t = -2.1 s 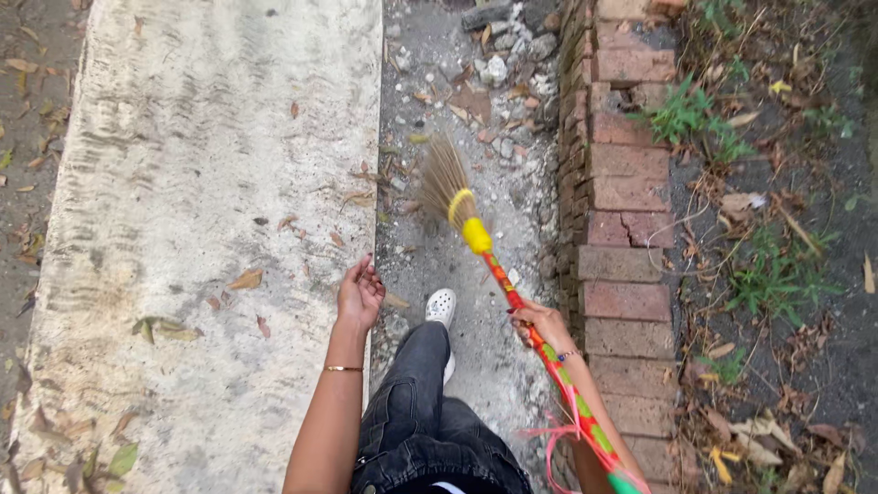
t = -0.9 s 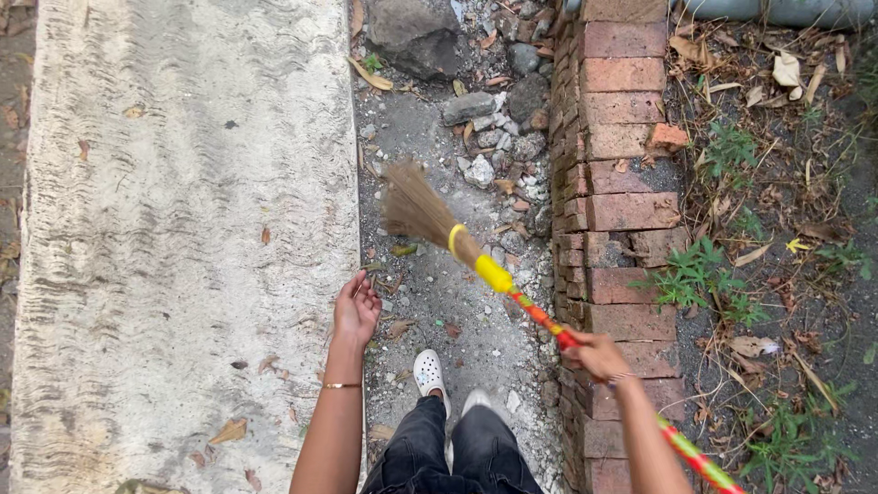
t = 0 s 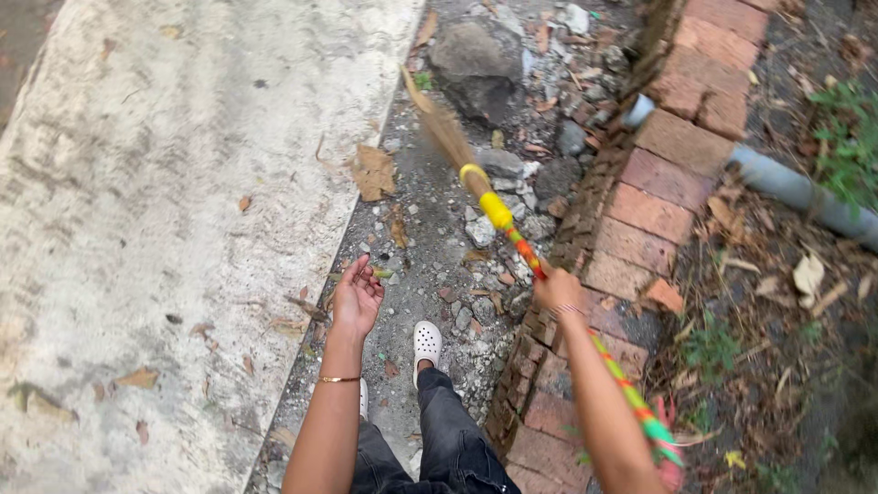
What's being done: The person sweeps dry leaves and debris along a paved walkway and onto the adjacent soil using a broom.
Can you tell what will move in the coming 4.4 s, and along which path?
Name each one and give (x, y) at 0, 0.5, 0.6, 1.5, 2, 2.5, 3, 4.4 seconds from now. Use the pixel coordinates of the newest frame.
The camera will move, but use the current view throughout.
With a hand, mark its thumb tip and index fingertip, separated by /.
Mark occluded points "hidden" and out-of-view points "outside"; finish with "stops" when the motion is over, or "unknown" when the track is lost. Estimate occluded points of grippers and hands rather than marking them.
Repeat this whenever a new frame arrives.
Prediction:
straw broom with red-green handle and yellow collar: (513, 233) (498, 265) (511, 253) (501, 427) (497, 480) (500, 441) (456, 460) (403, 308)
left hand: (356, 264)/(365, 259) (323, 269)/(331, 263) (327, 267)/(334, 262) (274, 403)/(284, 396) (289, 436)/(300, 428) (298, 439)/(309, 430) (270, 448)/(281, 438) (225, 445)/(232, 433)
right hand: (537, 277)/(538, 262) (554, 324)/(549, 306) (557, 311)/(554, 298) (514, 480)/(520, 464) outside outside outside (430, 328)/(430, 318)

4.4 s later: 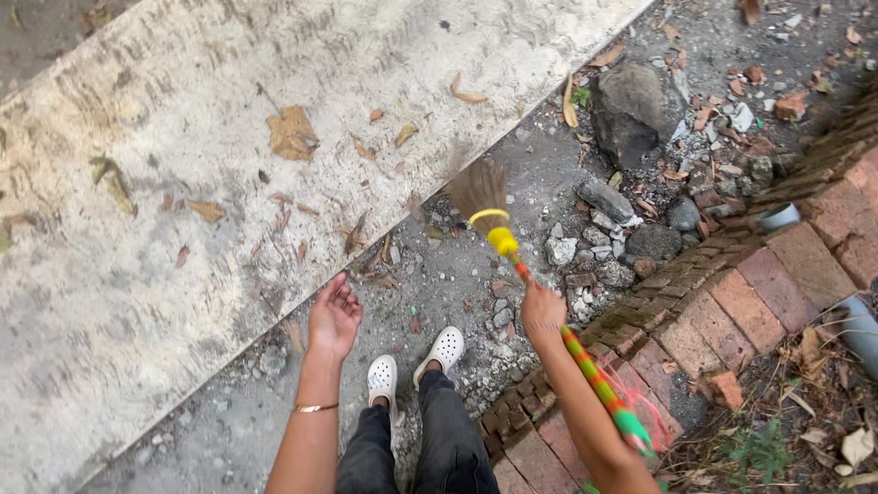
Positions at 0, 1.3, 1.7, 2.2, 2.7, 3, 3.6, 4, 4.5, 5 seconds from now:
straw broom with red-green handle and yellow collar: (516, 261) (462, 367) (432, 463) (357, 475) (511, 459) (487, 457) outside (493, 457) (428, 452) (341, 453)
left hand: (334, 282)/(341, 276) (252, 358)/(262, 353) (247, 377)/(258, 373) (261, 384)/(272, 380) (249, 398)/(260, 391) (271, 394)/(284, 389) (286, 394)/(298, 389) (254, 405)/(265, 399) (211, 404)/(223, 396) (164, 428)/(174, 419)
right hand: (534, 289)/(533, 282) (472, 410)/(481, 401) outside outside outside/(519, 493) outside outside outside outside outside/(387, 489)

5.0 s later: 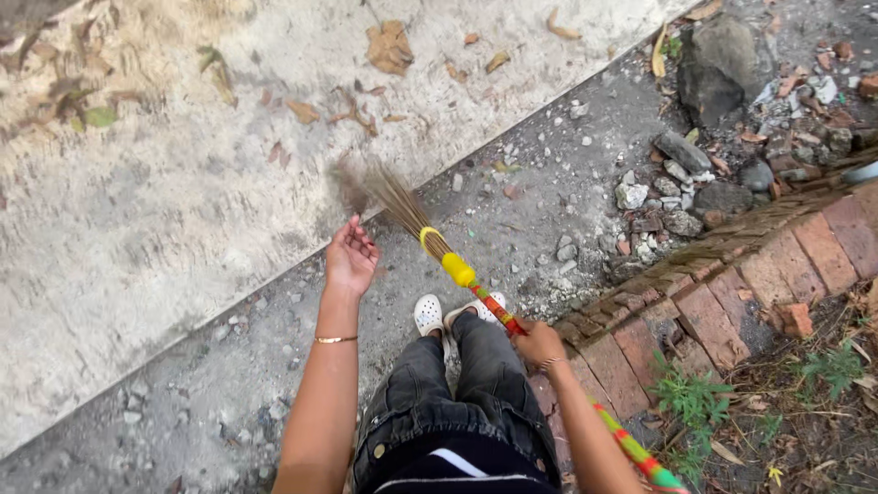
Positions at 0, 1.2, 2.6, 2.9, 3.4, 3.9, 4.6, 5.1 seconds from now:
straw broom with red-green handle and yellow collar: (475, 288) (484, 235) (689, 55) (588, 60) outside outside outside outside
left hand: (348, 223)/(355, 218) (378, 320)/(380, 310) (410, 140)/(417, 134) (396, 69)/(403, 64) outside outside outside outside
right hand: (512, 335)/(513, 323) (562, 257)/(539, 231) (675, 106)/(675, 104) (574, 86)/(574, 91) outside outside outside outside

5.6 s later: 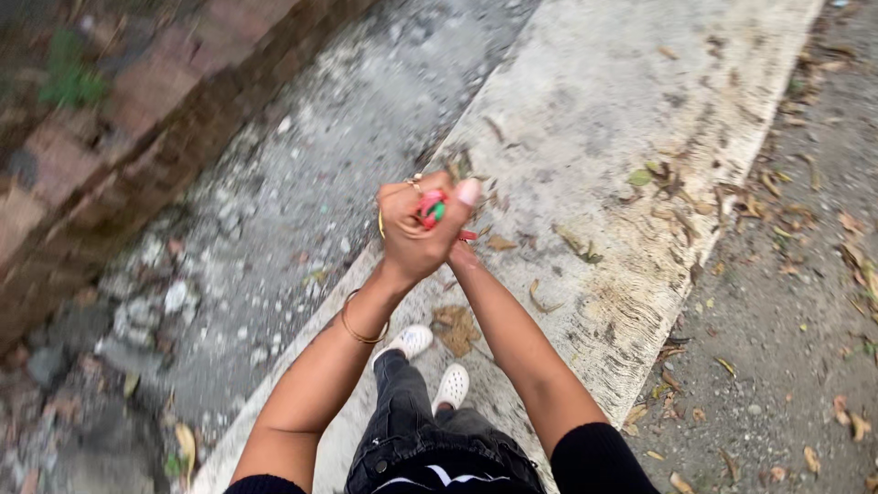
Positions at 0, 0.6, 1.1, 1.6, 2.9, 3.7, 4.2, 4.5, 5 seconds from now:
straw broom with red-green handle and yellow collar: (436, 214) (467, 336) (368, 159) (481, 183) outside outside (707, 15) outside (845, 78)
left hand: (469, 196)/(451, 224) (310, 313)/(309, 346) (349, 205)/(330, 228) (329, 131)/(325, 158) outside/(546, 7) outside outside outside outside
right hand: (410, 231)/(404, 214) (439, 343)/(440, 330) (361, 200)/(365, 190) (448, 221)/(447, 205) (500, 47)/(504, 40) outside (639, 43)/(644, 42) outside (749, 103)/(752, 106)

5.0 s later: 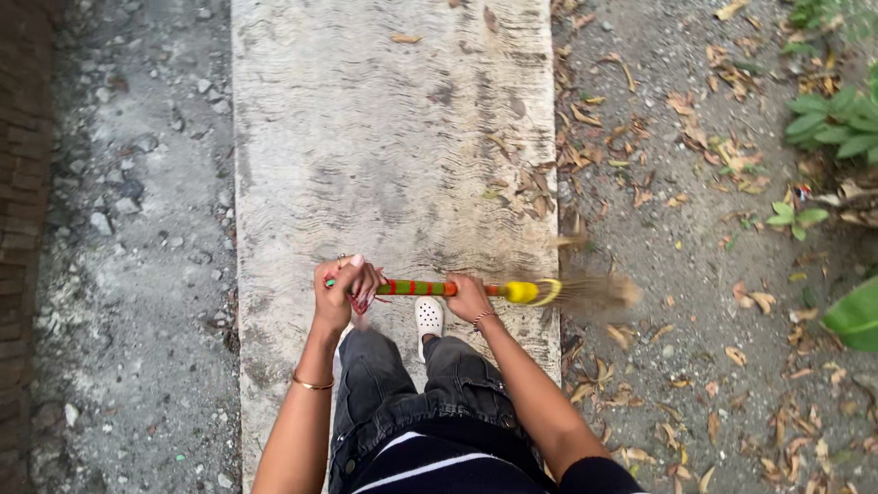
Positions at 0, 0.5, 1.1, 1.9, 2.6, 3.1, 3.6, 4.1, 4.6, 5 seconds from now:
straw broom with red-green handle and yellow collar: (497, 291) (453, 83) (547, 20) outside outside outside outside outside outside outside
left hand: (357, 257)/(349, 294) (351, 141)/(355, 185) outside outside outside outside outside outside outside outside
right hand: (439, 292)/(444, 290) (389, 127)/(403, 132) (466, 73)/(479, 79) outside outside outside outside outside outside outside

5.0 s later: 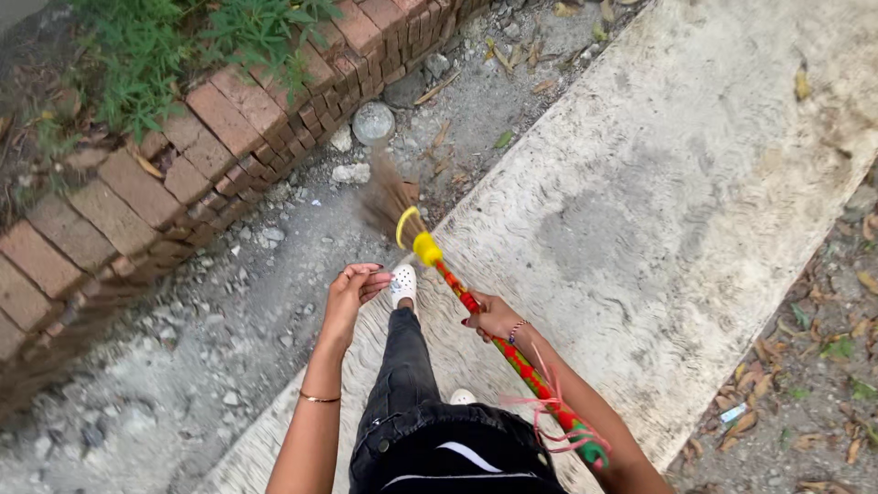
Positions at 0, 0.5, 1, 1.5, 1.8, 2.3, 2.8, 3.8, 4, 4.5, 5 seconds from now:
straw broom with red-green handle and yellow collar: (442, 269) (492, 181) (470, 166) (493, 76) (506, 92) (520, 61) (564, 42) outside outside outside outside
left hand: (364, 271)/(377, 270) (329, 130)/(342, 132) (351, 79)/(364, 83) (398, 22)/(409, 28) (407, 8)/(417, 14) outside outside outside outside outside outside
right hand: (469, 323)/(470, 289) (482, 230)/(494, 223) (472, 191)/(474, 191) (490, 120)/(495, 116) (502, 116)/(507, 116) (514, 100)/(520, 101) (528, 72)/(545, 74) (602, 8)/(617, 14) outside outside outside

